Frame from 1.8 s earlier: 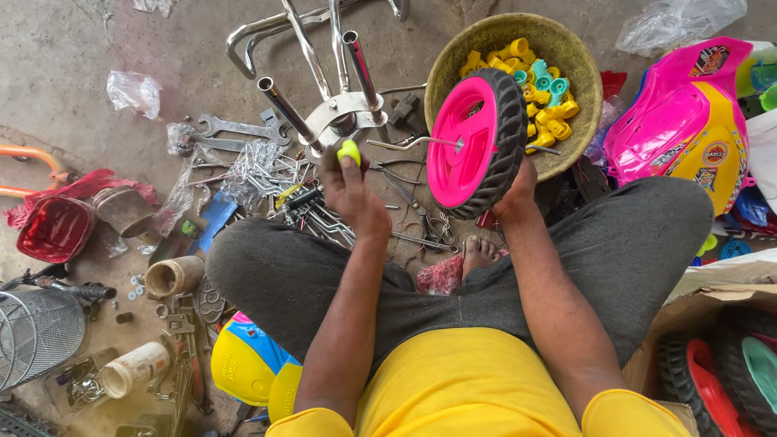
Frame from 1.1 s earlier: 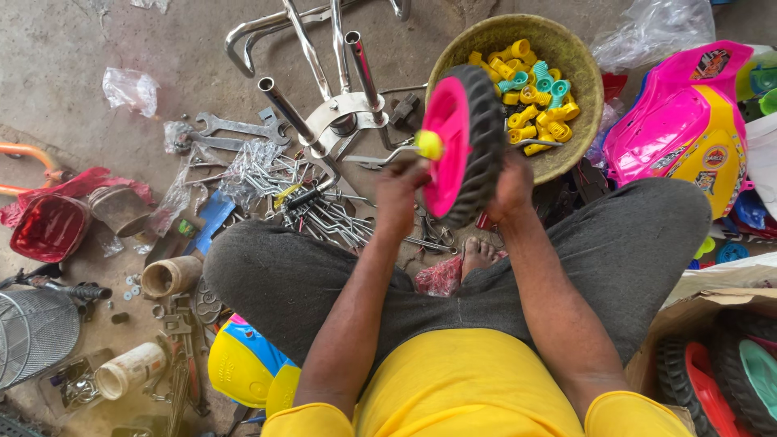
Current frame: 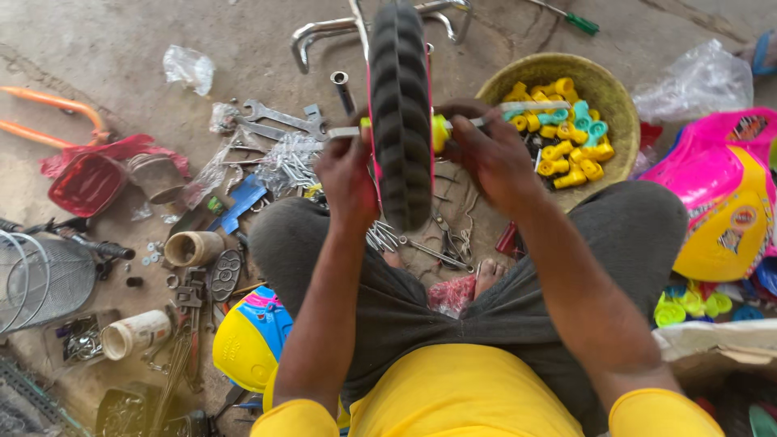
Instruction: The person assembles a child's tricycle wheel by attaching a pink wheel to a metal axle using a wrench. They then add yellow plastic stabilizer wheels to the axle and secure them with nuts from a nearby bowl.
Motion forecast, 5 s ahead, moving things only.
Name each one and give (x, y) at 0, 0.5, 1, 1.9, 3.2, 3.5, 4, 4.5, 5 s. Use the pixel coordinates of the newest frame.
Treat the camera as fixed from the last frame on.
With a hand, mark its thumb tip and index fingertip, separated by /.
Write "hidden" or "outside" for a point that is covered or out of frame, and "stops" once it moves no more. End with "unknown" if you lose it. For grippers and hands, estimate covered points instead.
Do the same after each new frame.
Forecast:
pink wheel with black tire and crank axle: (401, 119) (386, 89) (375, 83) (402, 124) (393, 156) (400, 159) (412, 154) (422, 158) (419, 152)
lime-yellow plastic hub bushing: (365, 127) (360, 101) (350, 98) (376, 147) hidden hidden hidden hidden hidden
teal plastic axle holder: hidden hidden hidden hidden hidden (553, 131) (594, 127) (602, 131) hidden
left hand: (365, 135)/(365, 119) (354, 109)/(354, 108) (346, 112)/(342, 116) (364, 131)/(370, 118) (391, 158)/(405, 152) (392, 152)/(407, 145) (381, 149)/(398, 138) (391, 144)/(403, 127) (390, 143)/(402, 134)
right hand: (461, 124)/(443, 117) (422, 86)/(424, 77) (412, 84)/(420, 72) (447, 126)/(457, 116) (525, 133)/(529, 118) (546, 137)/(552, 116) (600, 128)/(598, 120) (602, 141)/(604, 132) (501, 161)/(518, 157)

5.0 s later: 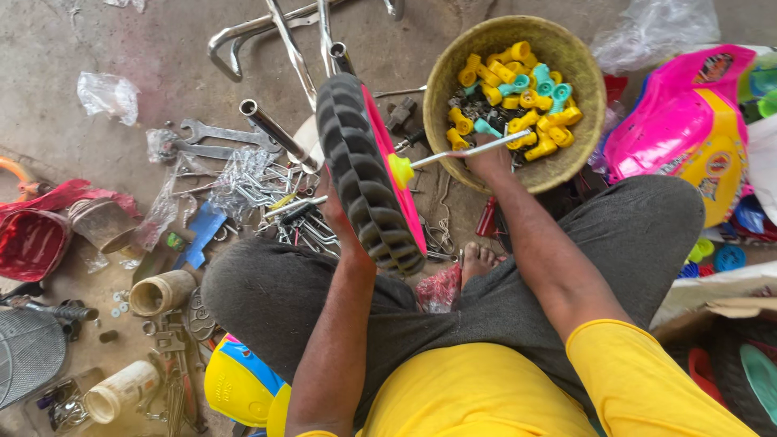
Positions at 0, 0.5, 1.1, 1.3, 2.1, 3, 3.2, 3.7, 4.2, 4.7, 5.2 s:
pink wheel with black tire and crank axle: (369, 175) (374, 179) (379, 184) (379, 184) (378, 179) (374, 183) (389, 181) (395, 184) (419, 179) (437, 204) (484, 318)
lime-yellow plastic hub bushing: hidden hidden hidden hidden hidden hidden hidden hidden hidden (409, 201) (470, 296)
yellow plastic axle holder: hidden (487, 98) (513, 126) (513, 126) (483, 157) (458, 159) (438, 163) (441, 189) (461, 179) (473, 216) hidden
yellow plastic axle holder: hidden hidden hidden hidden hidden hidden hidden hidden hidden (510, 154) (466, 180)
left hand: (335, 172)/(347, 159) (340, 176)/(350, 159) (342, 176)/(344, 148) (343, 174)/(342, 145) (339, 170)/(352, 153) (337, 161)/(354, 146) (350, 169)/(362, 161) (371, 171)/(381, 167) (382, 158)/(406, 149) (392, 163)/(429, 150) (496, 276)/(501, 282)
right hand: (462, 149)/(479, 140) (491, 112)/(501, 105) (539, 118)/(527, 102) (537, 147)/(525, 101) (479, 163)/(480, 120) (468, 169)/(466, 135) (447, 178)/(442, 156) (458, 201)/(456, 162) (484, 170)/(483, 155) (510, 137)/(512, 129) (468, 158)/(441, 142)

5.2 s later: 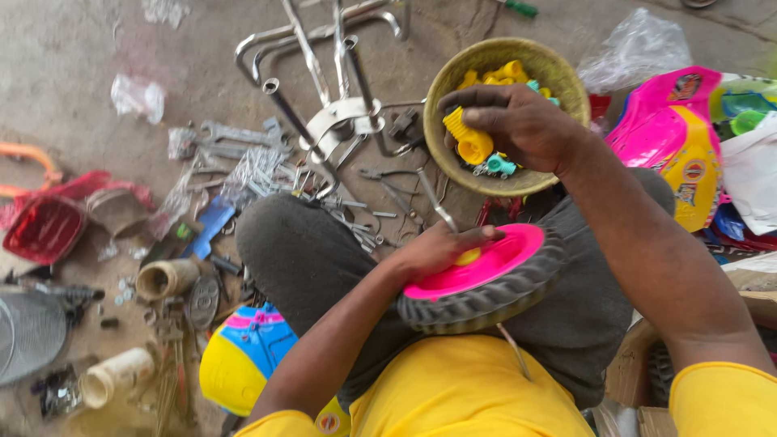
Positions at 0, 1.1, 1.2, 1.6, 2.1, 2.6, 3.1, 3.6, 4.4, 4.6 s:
pink wheel with black tire and crank axle: (480, 277) (504, 283) (505, 283) (507, 283) (509, 278) (507, 273) (505, 270) stops
lime-yellow plastic hub bushing: (467, 256) (487, 254) (486, 254) (490, 254) (493, 249) (487, 245) (487, 250) (485, 248) (487, 241) (488, 241)
yellow plastic axle holder: (467, 136) (450, 166) (464, 143) (499, 103) (522, 96) (513, 204) (498, 221) (498, 218) (450, 174) (448, 171)
left hand: (492, 233)/(497, 247) (506, 265)/(501, 246) (505, 264)/(502, 247) (509, 263)/(504, 246) (514, 259)/(508, 244) (506, 250)/(498, 223) (500, 229)/(498, 229) (500, 228)/(501, 232) (502, 245)/(498, 236) (504, 245)/(499, 235)
right hand: (470, 112)/(445, 102) (464, 161)/(458, 135) (472, 141)/(470, 121) (509, 96)/(533, 92) (525, 98)/(545, 97) (529, 203)/(514, 189) (527, 218)/(515, 206) (539, 164)/(540, 152) (464, 182)/(447, 166) (461, 179)/(446, 166)

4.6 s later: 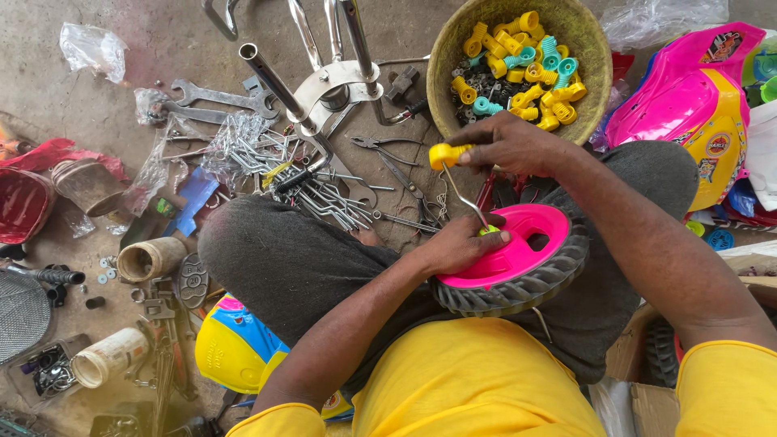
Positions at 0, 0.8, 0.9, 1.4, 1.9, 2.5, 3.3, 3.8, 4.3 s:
pink wheel with black tire and crank axle: (510, 257) (510, 258) (510, 258) (529, 268) (504, 257) (495, 267) (340, 7) outside (298, 0)
lime-yellow plastic hub bushing: (489, 231) (489, 229) (490, 230) (513, 240) (484, 244) (426, 169) outside outside outside
yellow plastic axle holder: (449, 154) (454, 158) (454, 160) (490, 203) (493, 231) (473, 251) (268, 7) (239, 1) outside
left hand: (507, 236)/(502, 223) (508, 235)/(503, 224) (508, 234)/(503, 223) (512, 253)/(505, 236) (473, 228)/(476, 225) (466, 233)/(476, 229) (281, 39)/outside (254, 23)/outside (252, 25)/outside
right hand: (464, 164)/(447, 148) (468, 165)/(450, 147) (473, 175)/(451, 157) (507, 203)/(482, 188) (567, 197)/(559, 187) (514, 303)/(508, 283) outside outside outside

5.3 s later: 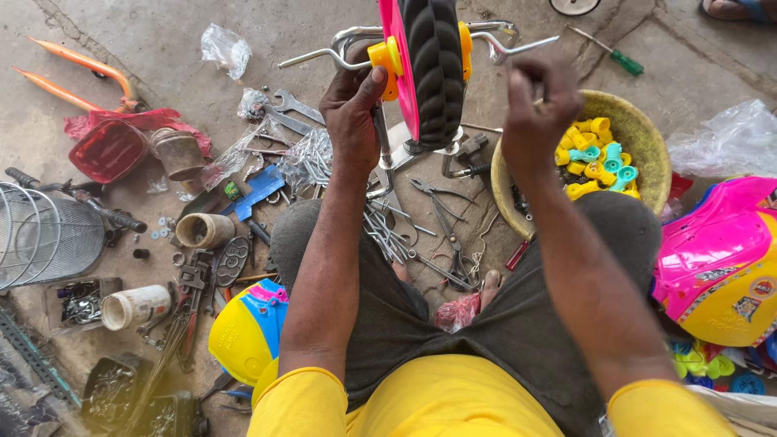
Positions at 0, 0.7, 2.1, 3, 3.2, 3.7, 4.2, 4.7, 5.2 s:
pink wheel with black tire and crank axle: (424, 61) (433, 66) (433, 63) (437, 73) (437, 78) (435, 76) (418, 69) (425, 71) (426, 71)
lime-yellow plastic hub bushing: (395, 56) (403, 65) (396, 65) (403, 72) (404, 79) (402, 74) (389, 81) stops
yellow plastic axle holder: (382, 64) (388, 72) (372, 69) (372, 75) (375, 83) (373, 80) (356, 86) (370, 87) (374, 87)
left hand: (378, 78)/(370, 48) (386, 87)/(375, 55) (379, 84)/(363, 44) (381, 89)/(371, 69) (379, 95)/(370, 81) (377, 98)/(347, 56) (388, 93)/(371, 69) (400, 104)/(381, 63) (399, 99)/(388, 67)
right hand: (501, 76)/(504, 64) (463, 79)/(459, 58) (461, 77)/(449, 68) (462, 76)/(452, 71) (463, 79)/(454, 69) (476, 76)/(464, 57) (455, 84)/(446, 54) (455, 79)/(448, 39) (452, 80)/(450, 39)

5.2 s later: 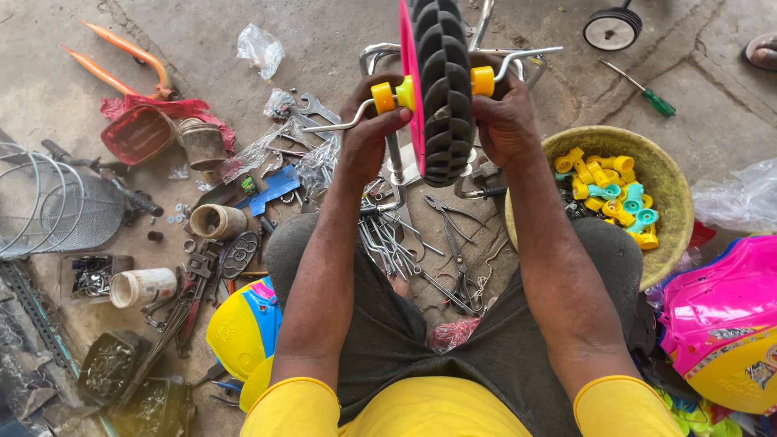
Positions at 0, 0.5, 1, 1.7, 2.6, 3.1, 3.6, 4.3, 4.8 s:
pink wheel with black tire and crank axle: (437, 87) (436, 94) (426, 94) (422, 81) (439, 87) (455, 73) (455, 82) (409, 97) (435, 100)
lime-yellow plastic hub bushing: (406, 93) (403, 100) (396, 98) (393, 93) (398, 93) (429, 78) (413, 91) (406, 103) (401, 113)
yellow plastic axle holder: (482, 81) (482, 85) (476, 86) (474, 81) (483, 72) (507, 67) (498, 81) (485, 99) (489, 100)
yellow plastic axle holder: (384, 98) (380, 102) (373, 103) (374, 94) (367, 100) (378, 77) (365, 90) (372, 104) (383, 115)
chrome tricycle fork with handlebar: (403, 146) (403, 146) (402, 146) (464, 116) (370, 35) (378, 41) (375, 41) (460, 49) (477, 33)
left hand: (407, 113)/(400, 80) (404, 120)/(398, 85) (399, 117)/(393, 81) (396, 109)/(392, 74) (398, 113)/(389, 82) (399, 95)/(391, 59) (385, 104)/(376, 67) (396, 121)/(384, 82) (400, 131)/(389, 96)
right hand: (462, 100)/(465, 58) (454, 95)/(459, 49) (457, 108)/(462, 55) (453, 103)/(463, 54) (468, 86)/(466, 54) (477, 80)/(475, 61) (480, 86)/(472, 74) (449, 124)/(449, 99) (454, 113)/(452, 101)

